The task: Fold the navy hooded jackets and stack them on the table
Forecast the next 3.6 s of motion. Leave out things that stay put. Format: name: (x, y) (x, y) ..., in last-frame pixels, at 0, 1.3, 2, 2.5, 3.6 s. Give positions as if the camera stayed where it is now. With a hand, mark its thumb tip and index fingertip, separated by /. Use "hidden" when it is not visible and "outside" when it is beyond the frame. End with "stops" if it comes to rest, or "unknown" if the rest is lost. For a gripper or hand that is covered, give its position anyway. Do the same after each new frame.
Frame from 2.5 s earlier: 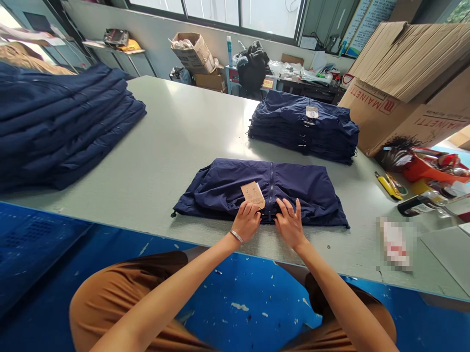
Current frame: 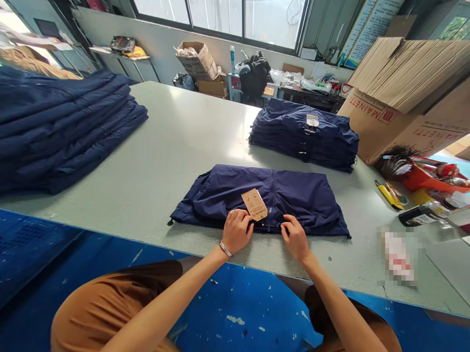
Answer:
cardboard hang tag: (254, 204) (251, 206) (273, 205) (278, 204) hidden
left hand: (252, 222)/(252, 222) (235, 222)/(241, 215) (242, 220)/(248, 215) (243, 221)/(250, 217) (254, 227)/(265, 224)
right hand: (284, 226)/(279, 226) (247, 219)/(255, 209) (274, 210)/(274, 202) (280, 208)/(287, 199) unknown

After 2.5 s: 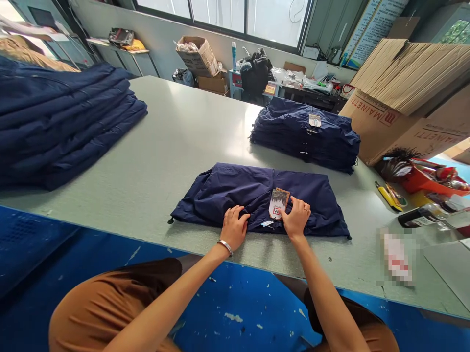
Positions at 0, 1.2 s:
left hand: (244, 220)/(251, 216) (255, 226)/(266, 223)

